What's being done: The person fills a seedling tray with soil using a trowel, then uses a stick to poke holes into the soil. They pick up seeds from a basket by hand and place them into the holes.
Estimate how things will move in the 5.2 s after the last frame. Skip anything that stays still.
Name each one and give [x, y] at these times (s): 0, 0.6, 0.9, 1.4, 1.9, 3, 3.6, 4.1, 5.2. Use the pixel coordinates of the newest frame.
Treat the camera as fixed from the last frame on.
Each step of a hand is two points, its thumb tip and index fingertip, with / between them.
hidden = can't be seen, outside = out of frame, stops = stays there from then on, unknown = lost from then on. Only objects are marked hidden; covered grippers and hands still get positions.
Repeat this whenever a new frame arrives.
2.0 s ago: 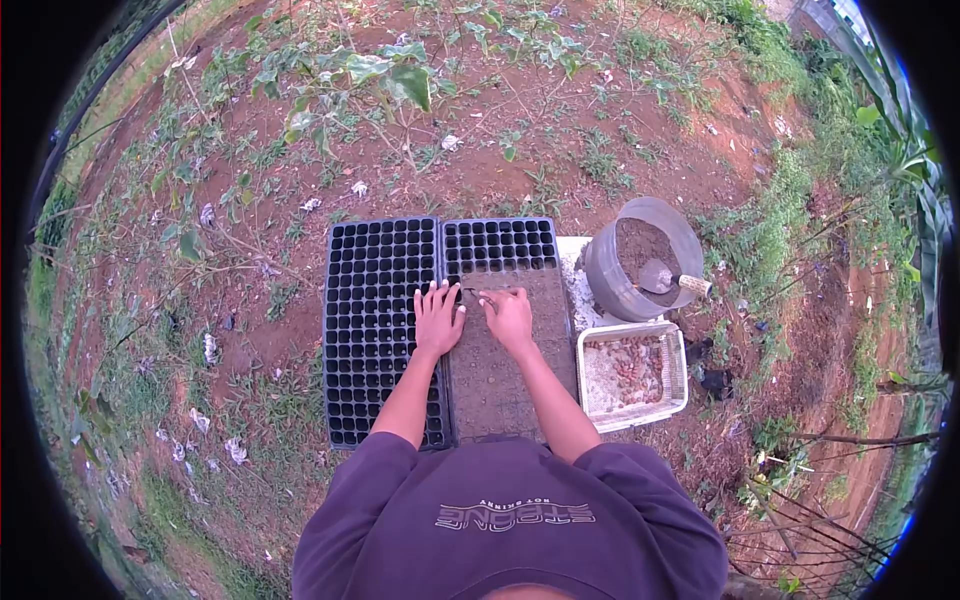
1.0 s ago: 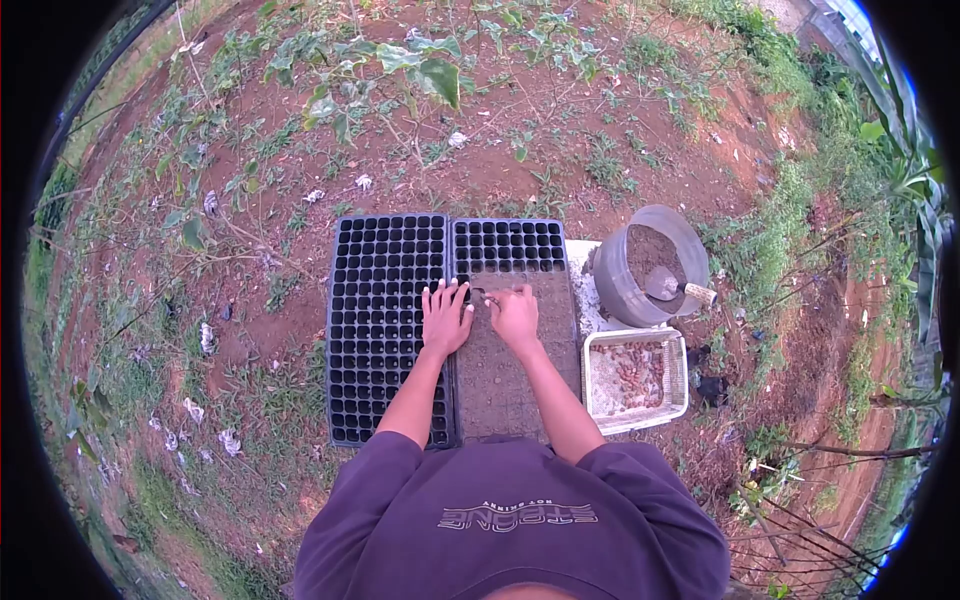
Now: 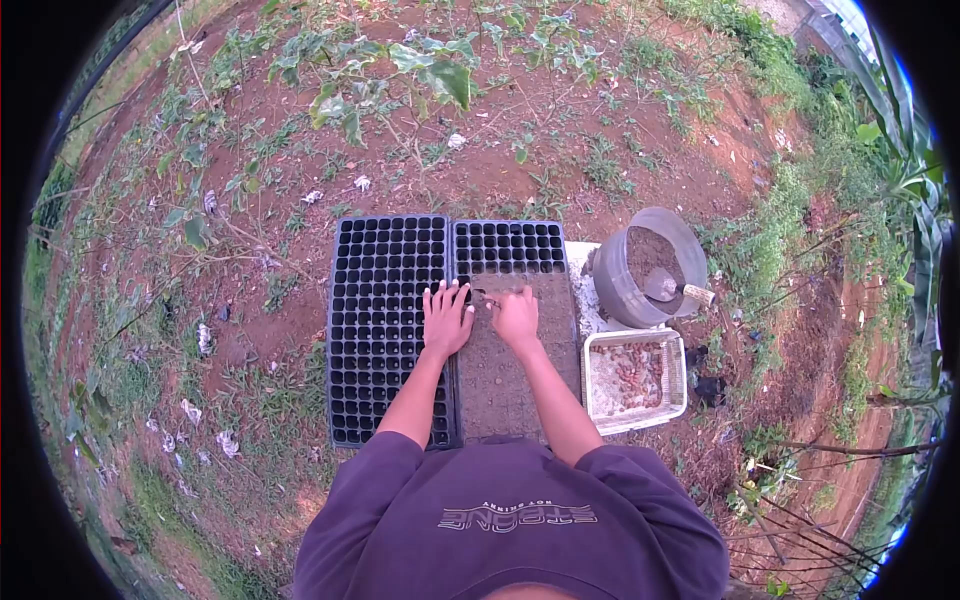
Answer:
short wooden stick: [483, 294] [515, 304] [563, 326] [632, 358] [617, 374] stops
right hand: [491, 306]/[488, 297] [508, 310]/[508, 299] [564, 332]/[567, 320] [637, 364]/[640, 353] [638, 380]/[635, 372] [670, 368]/[676, 350] [658, 368]/[652, 361] [651, 364]/[648, 361] [624, 372]/[629, 367]

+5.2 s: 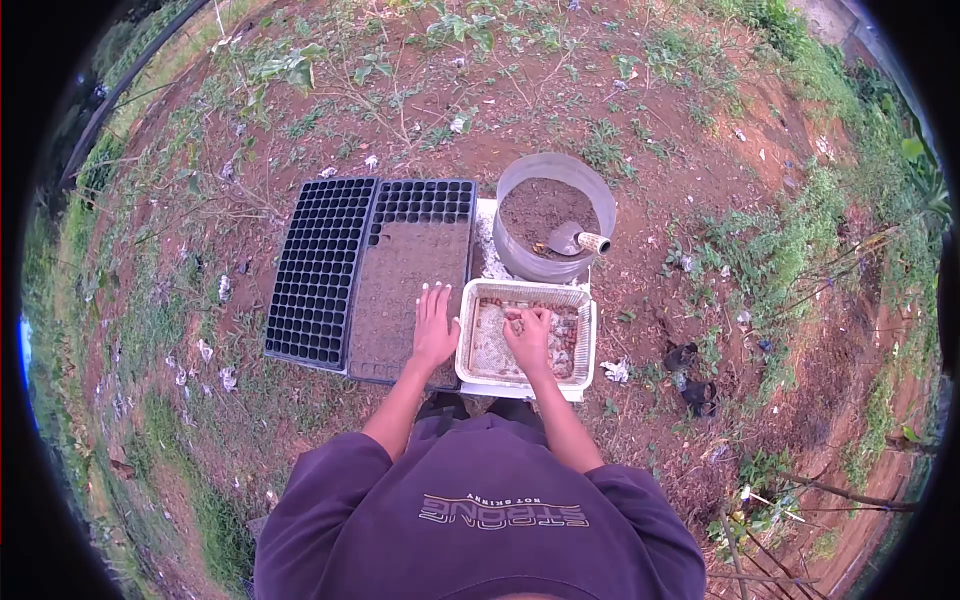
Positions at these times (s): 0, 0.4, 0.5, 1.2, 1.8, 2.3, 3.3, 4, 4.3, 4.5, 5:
small reddish seed: [507, 312] [453, 289] [429, 275] [389, 235] hidden hidden [388, 238] stops
left hand: [454, 321]/[446, 287] [401, 305]/[392, 274] [386, 297]/[378, 268] [372, 254]/[370, 230] [373, 253]/[372, 231] [372, 252]/[373, 231] [385, 279]/[383, 251] [467, 314]/[467, 283] [473, 317]/[471, 286] stops
right hand: [507, 324]/[511, 318] [454, 295]/[455, 287] [431, 281]/[432, 273] [390, 238]/[391, 232] [393, 247]/[387, 236] [394, 250]/[390, 233] [426, 273]/[422, 257] [518, 328]/[514, 317] [532, 342]/[530, 333] [528, 343]/[531, 322] [509, 343]/[518, 326]

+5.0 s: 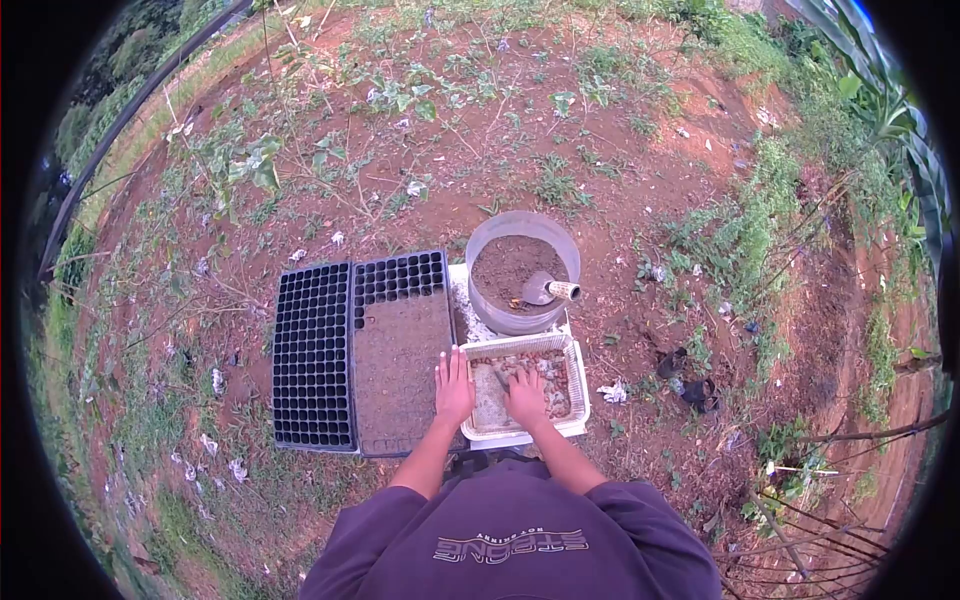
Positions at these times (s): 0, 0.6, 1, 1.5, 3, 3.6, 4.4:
short wooden stick: [501, 379] [505, 386] [504, 387] [509, 382] [373, 331] [367, 335] [365, 324]
right hand: [505, 396]/[510, 378] [503, 395]/[511, 387] [503, 396]/[510, 389] [509, 391]/[515, 383] [389, 342]/[387, 334] [388, 338]/[383, 332] [390, 326]/[383, 321]

